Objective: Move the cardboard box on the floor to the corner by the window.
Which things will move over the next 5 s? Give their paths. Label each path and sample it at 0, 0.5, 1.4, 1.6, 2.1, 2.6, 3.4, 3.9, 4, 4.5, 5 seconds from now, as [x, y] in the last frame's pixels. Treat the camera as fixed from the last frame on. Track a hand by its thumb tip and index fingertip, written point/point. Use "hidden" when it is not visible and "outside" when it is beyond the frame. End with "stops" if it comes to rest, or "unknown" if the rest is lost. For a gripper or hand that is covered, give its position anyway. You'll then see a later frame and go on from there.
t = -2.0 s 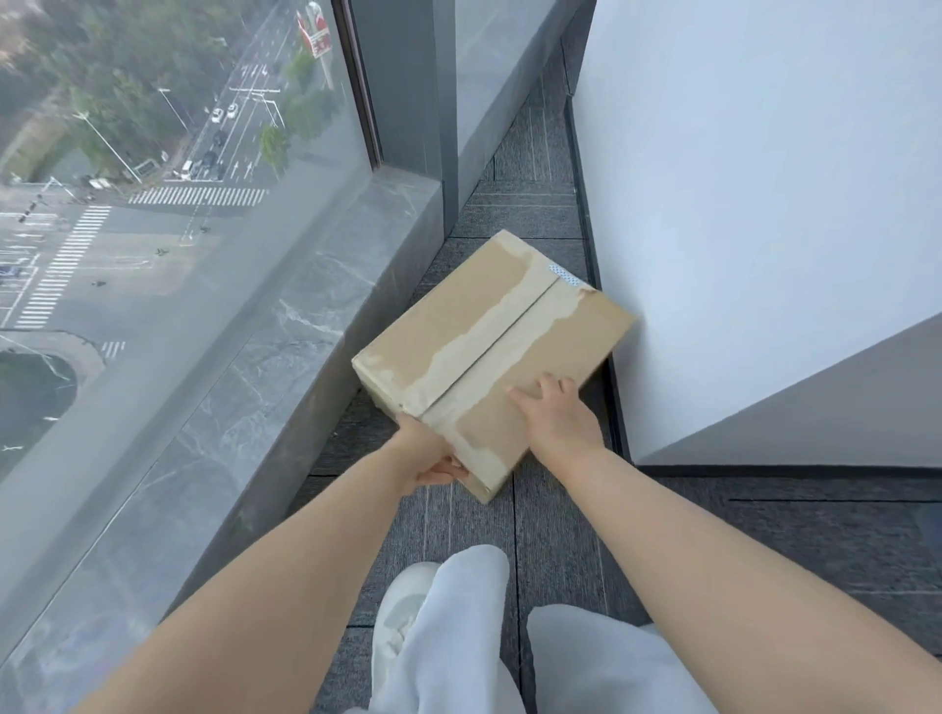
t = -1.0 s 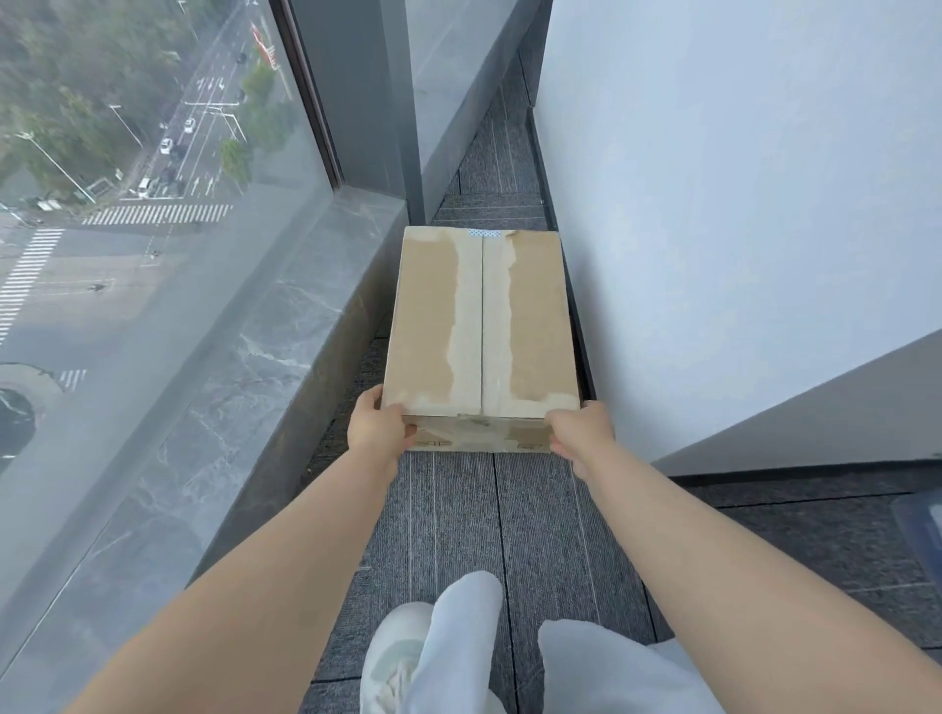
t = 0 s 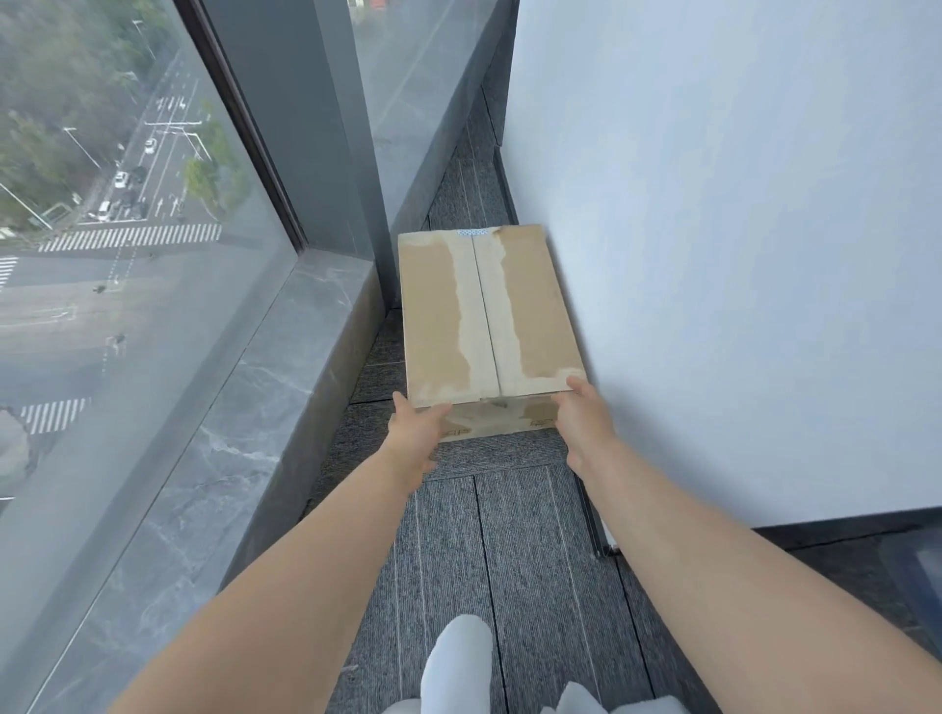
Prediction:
taped cardboard box: [487, 327] [582, 185] [582, 185] [582, 185] [582, 185] hidden hidden hidden hidden hidden hidden
left hand: [451, 402]/[399, 391] [446, 297]/[479, 335] unknown
right hand: [555, 400]/[565, 378] [821, 325]/[819, 288] unknown

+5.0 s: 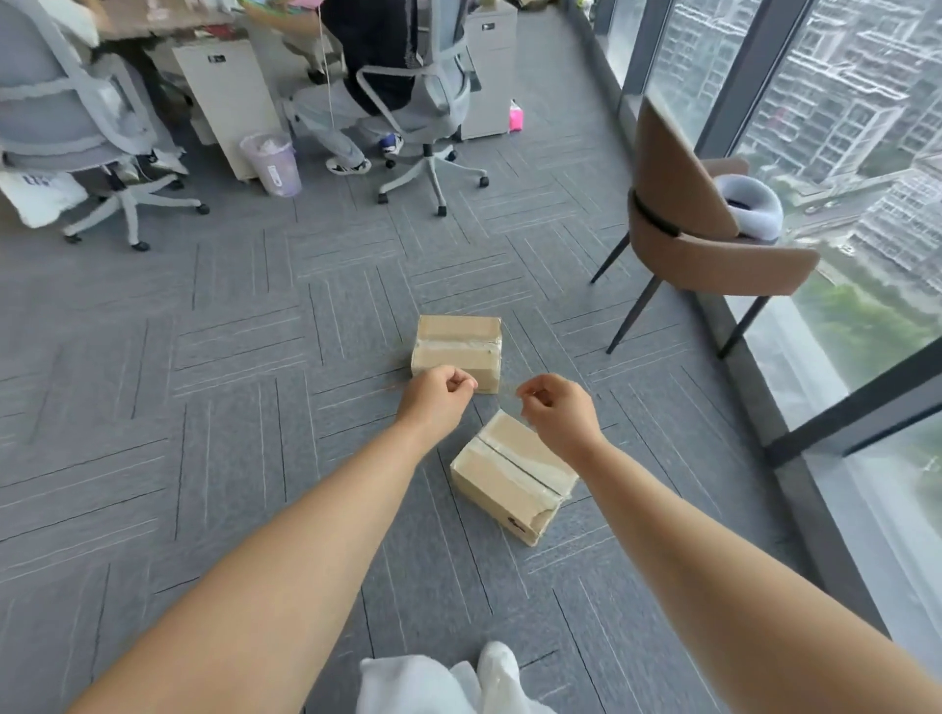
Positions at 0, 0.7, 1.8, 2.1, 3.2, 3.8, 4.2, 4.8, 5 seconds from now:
taped cardboard box: [514, 476] [514, 476] [517, 470] [517, 471] [637, 399] [821, 517] outside hidden hidden
left hand: [469, 378]/[473, 386] [539, 340]/[536, 347] [495, 453]/[495, 435] [495, 457]/[494, 432] [611, 365]/[615, 328] [793, 447]/[825, 396] outside unknown
right hand: [533, 399]/[516, 395] [572, 368]/[562, 363] [533, 483]/[563, 479] [531, 488]/[561, 485] [657, 430]/[718, 440] [850, 591]/outside outside unknown

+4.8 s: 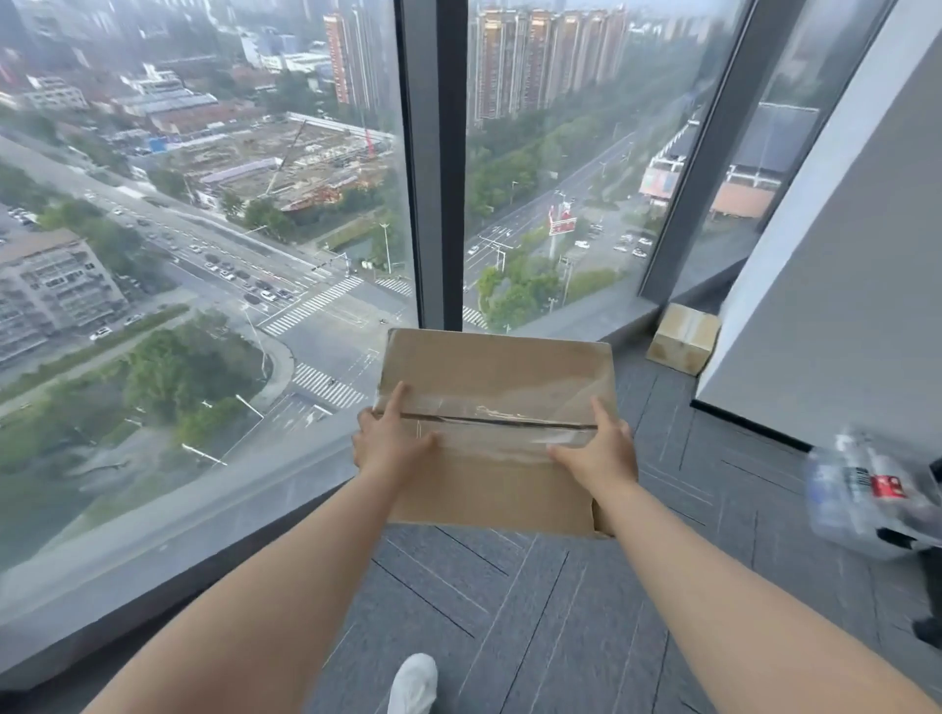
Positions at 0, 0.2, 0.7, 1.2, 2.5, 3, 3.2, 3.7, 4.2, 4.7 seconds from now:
taped cardboard box: [497, 430] [525, 391] [581, 334] [648, 306] [709, 234] [709, 244] [705, 252] [682, 288] [677, 304] [677, 303]
left hand: [436, 428]/[400, 380] [474, 383]/[446, 341] [543, 313]/[528, 281] [616, 286]/[598, 259] [684, 225]/[660, 204] [687, 239]/[659, 226] [682, 248]/[657, 236] [663, 272]/[648, 273] [652, 290]/[644, 284] [650, 294]/[637, 294]
right hand: [545, 443]/[596, 395] [568, 404]/[619, 368] [618, 337]/[668, 329] [685, 313]/[725, 305] [742, 239]/[765, 232] [738, 243]/[755, 242] [732, 246]/[747, 249] [711, 287]/[719, 286] [705, 301]/[715, 300] [676, 318]/[675, 299]

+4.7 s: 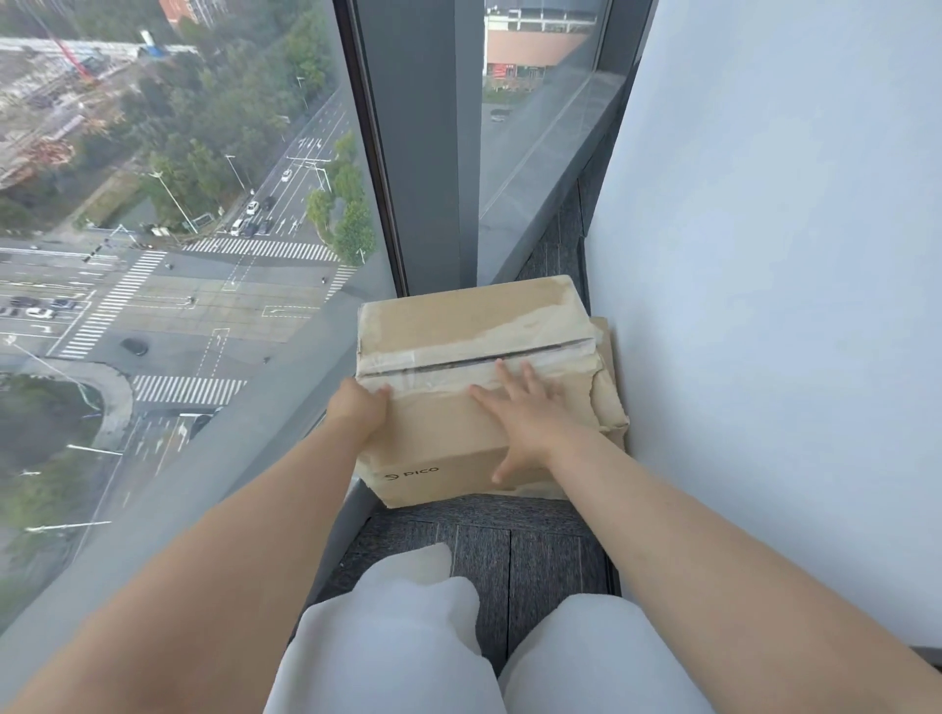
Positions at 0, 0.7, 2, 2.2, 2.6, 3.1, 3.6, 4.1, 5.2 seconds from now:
taped cardboard box: [483, 386] [513, 376] [547, 346] [549, 345] [554, 343] [554, 354] stops
left hand: [386, 385]/[351, 384] [452, 434]/[376, 390] [459, 386]/[459, 395] [461, 383]/[461, 391] [467, 388]/[466, 396] [483, 337]/[484, 340] outside unknown
right hand: [495, 474]/[472, 379] [489, 497]/[489, 402] [624, 429]/[615, 390] [625, 428]/[617, 387] [629, 433]/[613, 383] [626, 373]/[607, 363] outside unknown

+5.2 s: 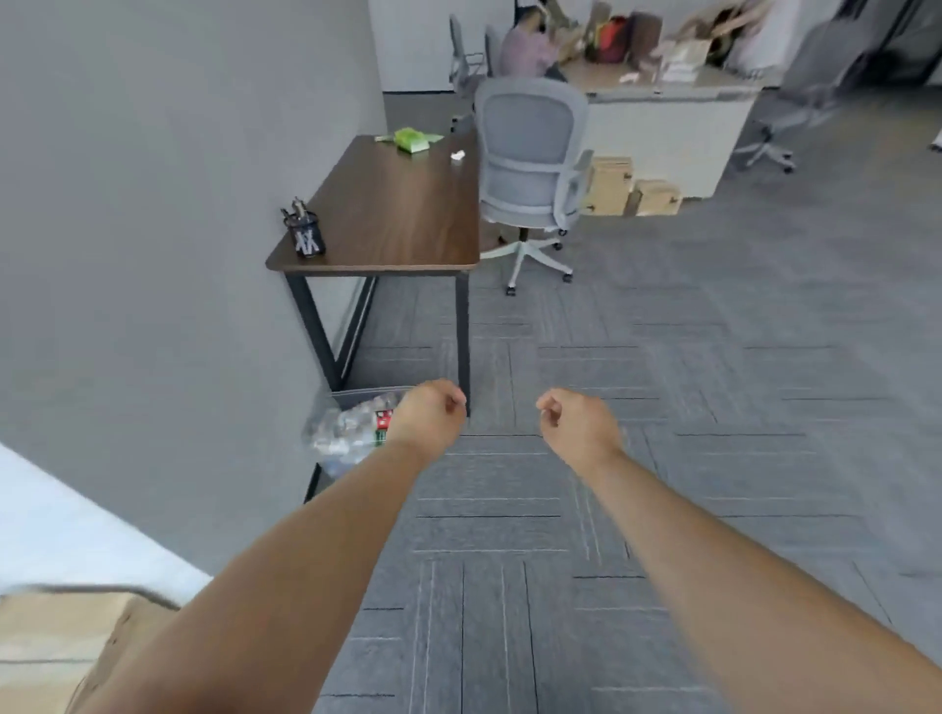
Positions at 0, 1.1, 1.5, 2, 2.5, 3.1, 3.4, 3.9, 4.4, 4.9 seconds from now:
left hand: [453, 405]/[464, 410] outside outside outside outside outside outside outside outside outside
right hand: [548, 408]/[538, 405] outside outside outside outside outside outside outside outside outside

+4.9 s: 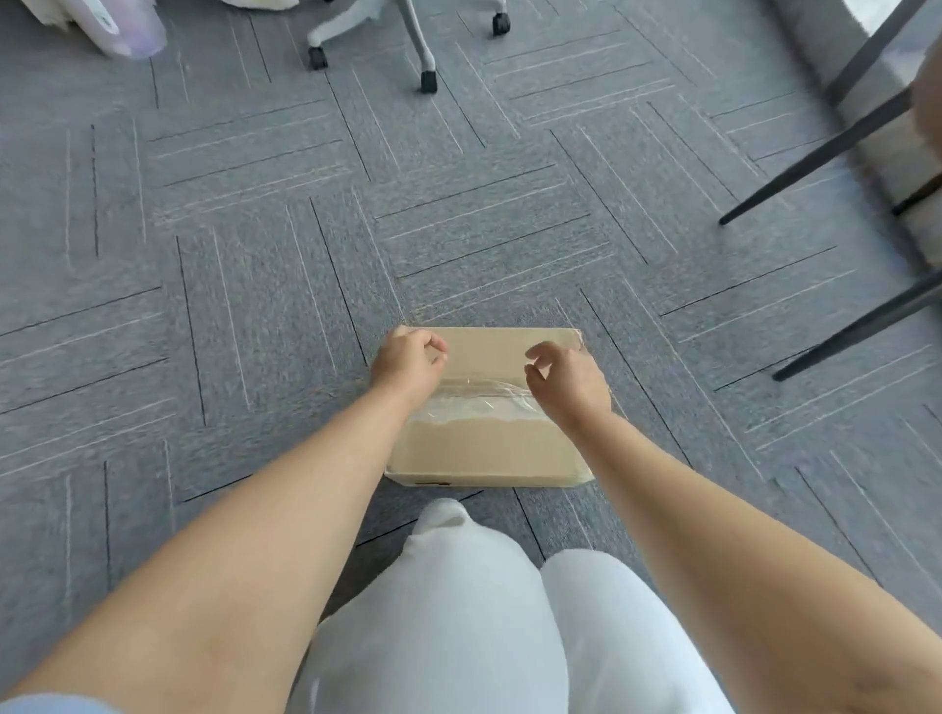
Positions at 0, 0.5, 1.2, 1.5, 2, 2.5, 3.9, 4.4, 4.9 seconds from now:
taped cardboard box: [489, 406] [488, 405] [508, 363] [576, 285] hidden hidden hidden hidden hidden
left hand: [441, 355]/[442, 352] [444, 408]/[423, 366] [462, 370]/[430, 312] [501, 275]/[447, 175] unknown
right hand: [533, 365]/[527, 355] [529, 425]/[556, 381] [562, 408]/[598, 346] [688, 356]/[755, 243] unknown

